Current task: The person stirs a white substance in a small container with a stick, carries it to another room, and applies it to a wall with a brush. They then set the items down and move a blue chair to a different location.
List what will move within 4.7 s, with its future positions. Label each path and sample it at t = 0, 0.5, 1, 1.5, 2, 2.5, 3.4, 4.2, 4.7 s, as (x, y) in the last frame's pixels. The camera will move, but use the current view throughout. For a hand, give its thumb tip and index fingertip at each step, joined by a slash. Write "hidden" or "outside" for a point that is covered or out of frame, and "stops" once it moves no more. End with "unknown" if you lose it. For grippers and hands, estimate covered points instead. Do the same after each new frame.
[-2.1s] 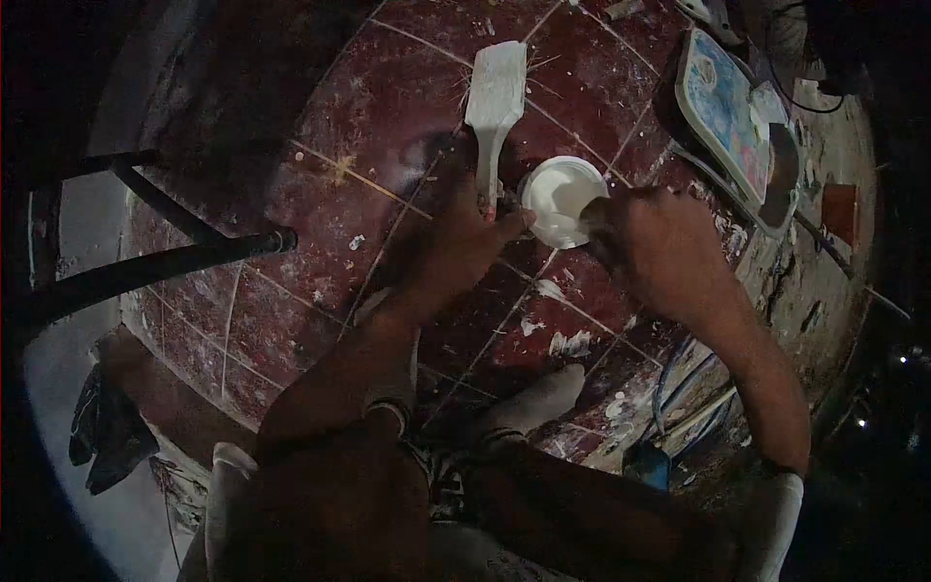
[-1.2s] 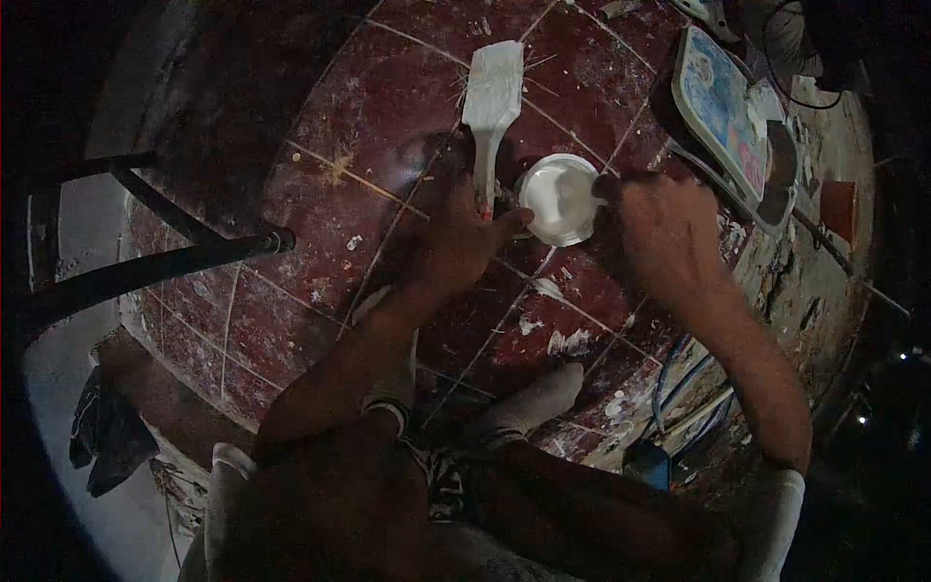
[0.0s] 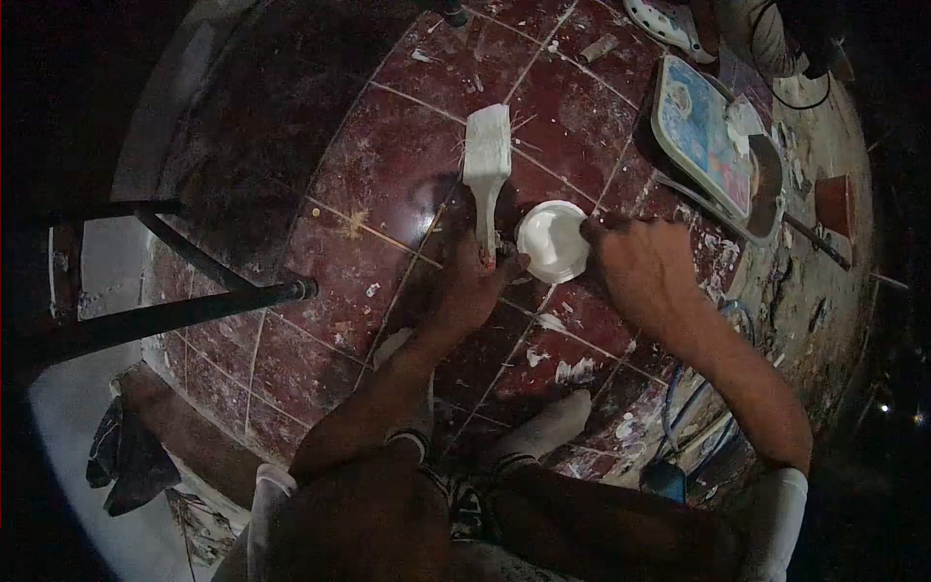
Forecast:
flat white stirring stick: (588, 230) (578, 253) (591, 235) (577, 254) (585, 232) (573, 263) (586, 248) (575, 247) (581, 230)
left hand: (530, 256)/(498, 236) (527, 258)/(498, 243) (524, 256)/(499, 235) (530, 259)/(484, 220) (528, 256)/(494, 244) (526, 261)/(492, 237) (522, 261)/(505, 249) (530, 259)/(493, 241) (536, 261)/(506, 247)
right hand: (596, 269)/(592, 242) (599, 273)/(593, 253) (605, 264)/(596, 246) (598, 271)/(596, 262) (597, 264)/(594, 251) (587, 286)/(581, 264) (597, 279)/(597, 264) (603, 275)/(602, 258) (597, 259)/(595, 248)

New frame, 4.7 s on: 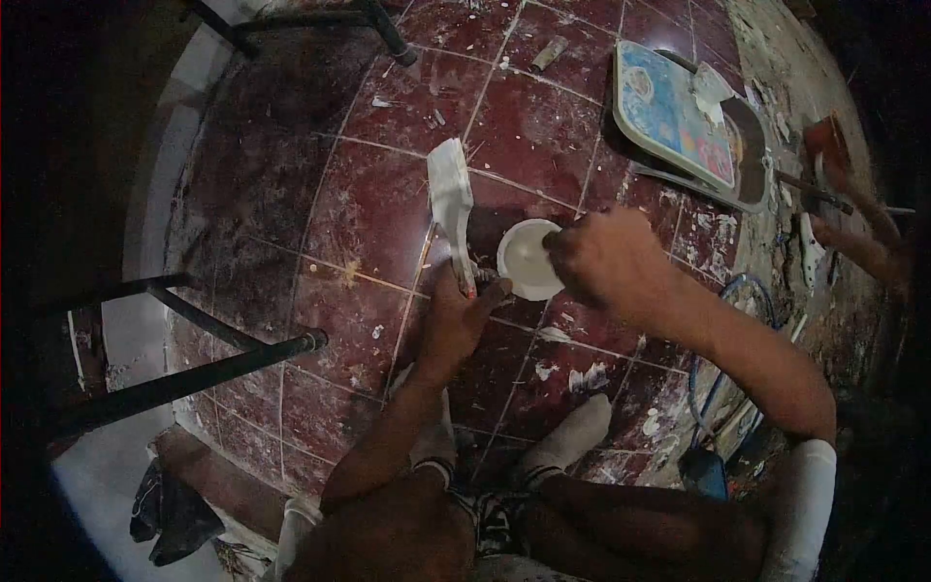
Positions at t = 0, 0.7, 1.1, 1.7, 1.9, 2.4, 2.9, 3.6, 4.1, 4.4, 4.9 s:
wide white paintbrush: (452, 210) (454, 211) (454, 212) (453, 210) (447, 209) (445, 209) (439, 205) (434, 206) (430, 211) stops
flat white stirring stick: (551, 243) (554, 258) (558, 239) (560, 244) (560, 262) (553, 257) (561, 251) (552, 263) stops
left hand: (513, 282)/(487, 272) (511, 281)/(477, 277) (513, 283)/(476, 277) (514, 278)/(483, 267) (497, 278)/(477, 274) (504, 278)/(481, 271) (509, 281)/(476, 278) (502, 280)/(465, 274) (494, 279)/(474, 271) (490, 286)/(459, 263) (491, 281)/(452, 263)
right hand: (572, 268)/(569, 258) (572, 269)/(575, 262) (577, 264)/(581, 255) (578, 275)/(577, 260) (576, 285)/(565, 266) (569, 285)/(570, 266) (578, 280)/(573, 263) (574, 294)/(558, 272) (582, 295)/(585, 279) (583, 295)/(572, 274) (581, 293)/(578, 279)

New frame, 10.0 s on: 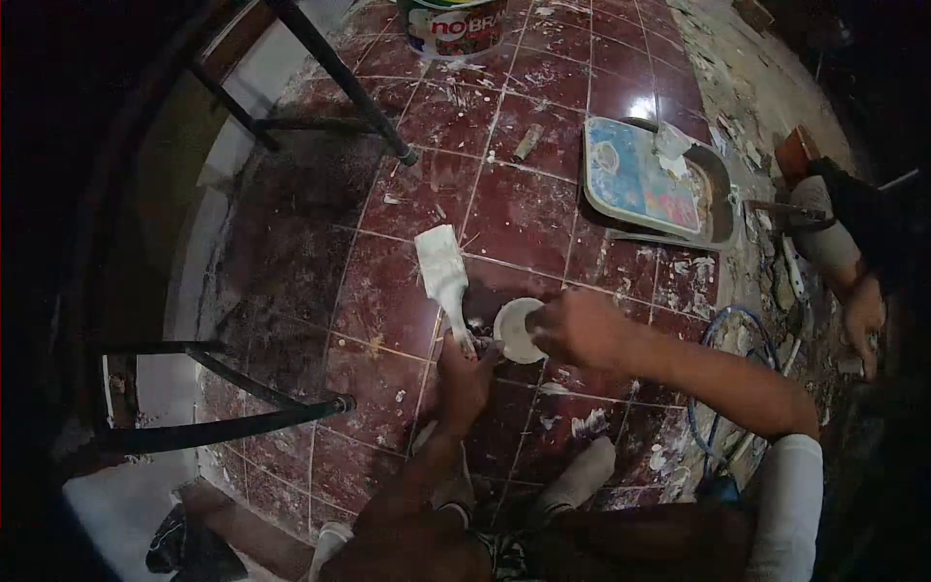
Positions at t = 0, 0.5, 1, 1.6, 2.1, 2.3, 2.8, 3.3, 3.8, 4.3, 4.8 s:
flat white stirring stick: (532, 320) (535, 320) (546, 314) (534, 316) (534, 316) (538, 311) (542, 318) (542, 330) (551, 339) (544, 331) (540, 325)

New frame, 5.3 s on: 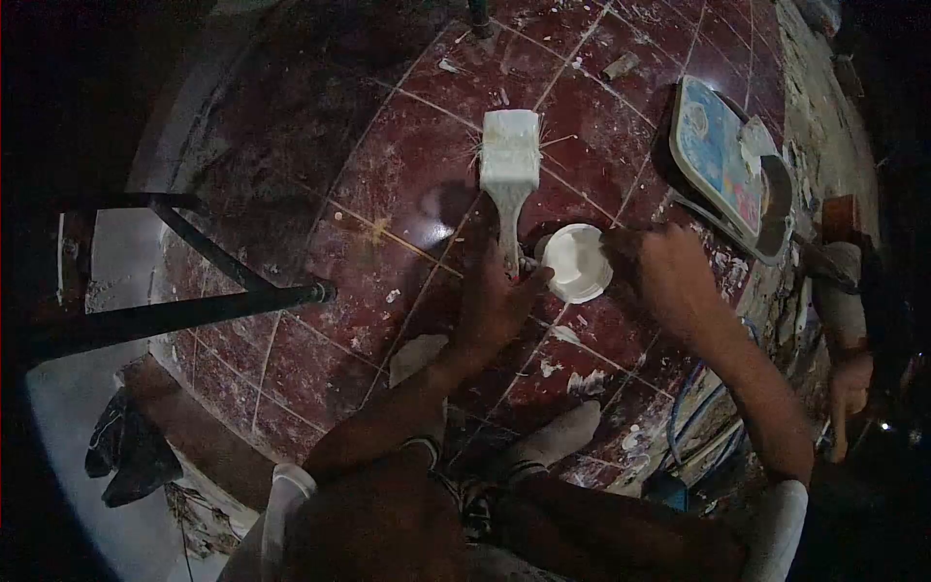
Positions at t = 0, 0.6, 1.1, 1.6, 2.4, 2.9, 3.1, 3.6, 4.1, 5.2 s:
wide white paintbrush: (509, 185) (510, 186) (510, 186) (510, 187) (509, 187) (510, 186) (510, 186) (521, 176) (527, 180) (549, 198)
small white container: (576, 263) (577, 263) (576, 264) (577, 262) (578, 263) (578, 263) (577, 262) (575, 262) (576, 286) (588, 301)
flat white stirring stick: (610, 243) (603, 264) (604, 266) (602, 275) (606, 279) (605, 274) (605, 261) (612, 301) (631, 330) (628, 326)
left hand: (551, 270)/(505, 226) (554, 271)/(510, 245) (550, 271)/(508, 242) (549, 273)/(505, 236) (551, 276)/(507, 245) (555, 276)/(509, 248) (556, 271)/(511, 237) (551, 273)/(516, 235) (548, 284)/(521, 240) (566, 298)/(532, 251)
right hand: (619, 265)/(617, 258) (604, 270)/(606, 269) (605, 275)/(605, 266) (607, 285)/(609, 276) (617, 286)/(612, 276) (613, 289)/(608, 284) (610, 283)/(605, 273) (600, 317)/(603, 284) (619, 331)/(624, 306) (619, 328)/(625, 312)

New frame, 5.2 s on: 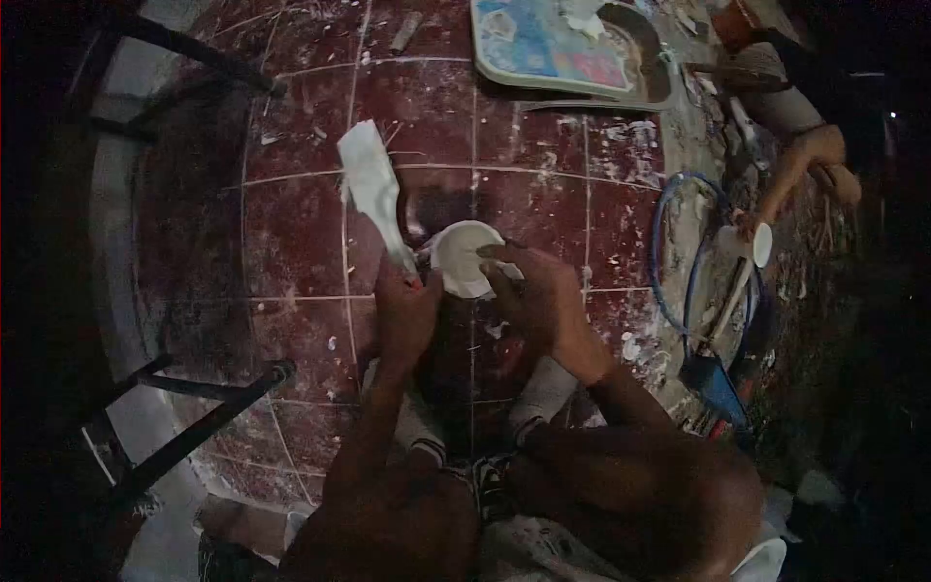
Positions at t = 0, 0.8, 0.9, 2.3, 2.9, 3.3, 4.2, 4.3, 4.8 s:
wide white paintbrush: (377, 198) (383, 197) (384, 198) (385, 196) (387, 196) (392, 194) (403, 179) (408, 169) outside
small white container: (468, 259) (465, 258) (466, 259) (467, 257) (466, 258) (471, 258) (468, 260) (465, 254) (468, 31)
flat white stirring stick: (498, 265) (496, 259) (500, 258) (542, 255) (546, 257) (508, 258) (515, 243) (516, 235) outside
left hand: (440, 270)/(395, 247) (435, 269)/(410, 256) (433, 269)/(408, 255) (432, 267)/(407, 254) (432, 265)/(401, 245) (437, 270)/(411, 256) (439, 259)/(402, 243) (439, 252)/(394, 222) (288, 60)/(217, 137)
right hand: (488, 272)/(487, 254) (485, 264)/(481, 250) (489, 267)/(485, 254) (594, 242)/(588, 237) (602, 246)/(595, 240) (539, 259)/(537, 241) (569, 333)/(577, 300) (571, 348)/(580, 322) (512, 308)/(514, 239)

